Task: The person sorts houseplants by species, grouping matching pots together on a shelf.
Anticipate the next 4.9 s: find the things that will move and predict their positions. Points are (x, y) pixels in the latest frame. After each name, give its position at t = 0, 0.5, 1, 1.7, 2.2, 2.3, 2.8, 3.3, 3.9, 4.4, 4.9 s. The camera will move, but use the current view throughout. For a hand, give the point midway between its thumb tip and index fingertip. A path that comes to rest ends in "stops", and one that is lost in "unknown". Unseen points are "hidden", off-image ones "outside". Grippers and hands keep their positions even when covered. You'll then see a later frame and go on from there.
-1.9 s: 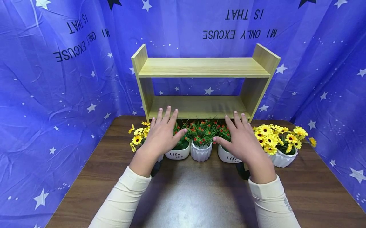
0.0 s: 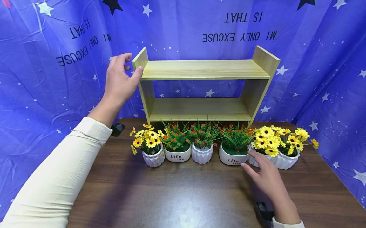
left hand: (136, 60) (135, 64) (142, 78) (146, 83) (146, 82) (146, 82) stops
right hand: (246, 159) (258, 161) (269, 161) (269, 158) (267, 156) (267, 155) (267, 154) (264, 151) (263, 150) (263, 150) (266, 152)

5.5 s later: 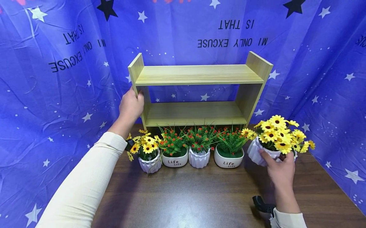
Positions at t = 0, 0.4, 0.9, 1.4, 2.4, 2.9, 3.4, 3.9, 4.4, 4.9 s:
yellow daisies in white ribbed pot: (271, 142) (276, 134) (280, 117) (282, 96) (267, 57) (257, 53) (249, 49) (242, 47) stops
right hand: (273, 145) (277, 136) (282, 122) (283, 103) (269, 70) (258, 64) (250, 59) (246, 55) (247, 51) (272, 64)

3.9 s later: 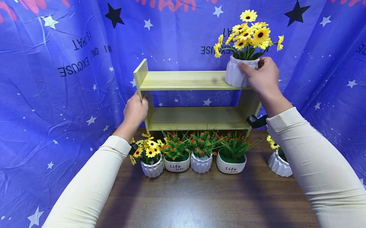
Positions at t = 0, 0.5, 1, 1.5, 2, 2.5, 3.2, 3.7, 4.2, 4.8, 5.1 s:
yellow daisies in white ribbed pot: (283, 156) (283, 156) (283, 156) (283, 156) (283, 156) (283, 156) (283, 156) (283, 156) (283, 156) (290, 155) (289, 154)
right hand: (248, 61) (249, 58) (274, 70) (284, 104) (283, 128) (284, 148) (291, 164) (298, 165) (295, 164) (294, 161) (293, 161)

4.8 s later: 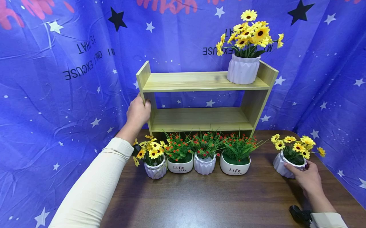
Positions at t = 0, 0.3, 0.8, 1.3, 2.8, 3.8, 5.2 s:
yellow daisies in white ribbed pot: (293, 156) (293, 155) (293, 152) (292, 143) (294, 103) (249, 64) (205, 57)
right hand: (299, 162) (298, 162) (299, 159) (299, 151) (299, 112) (253, 74) (211, 66)

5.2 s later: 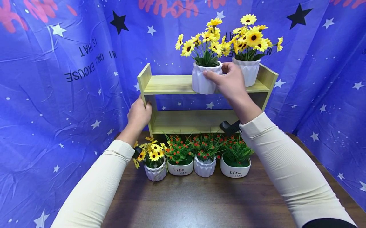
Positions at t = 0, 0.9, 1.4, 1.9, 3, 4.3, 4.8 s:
right hand: (211, 69) (212, 64) (212, 66) (240, 83) (190, 144) (158, 187) (162, 177)

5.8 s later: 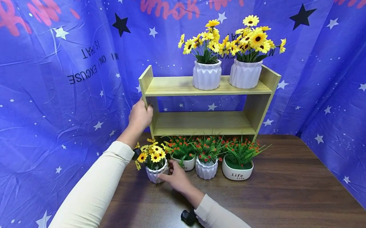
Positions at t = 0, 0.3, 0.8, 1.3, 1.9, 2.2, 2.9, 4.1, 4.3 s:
yellow daisies in white ribbed pot: (154, 162) (154, 162) (154, 162) (154, 162) (157, 166) (160, 166) (175, 157) (197, 122) (198, 116)
right hand: (163, 169) (160, 168) (159, 168) (158, 168) (161, 171) (164, 171) (178, 163) (201, 130) (202, 122)

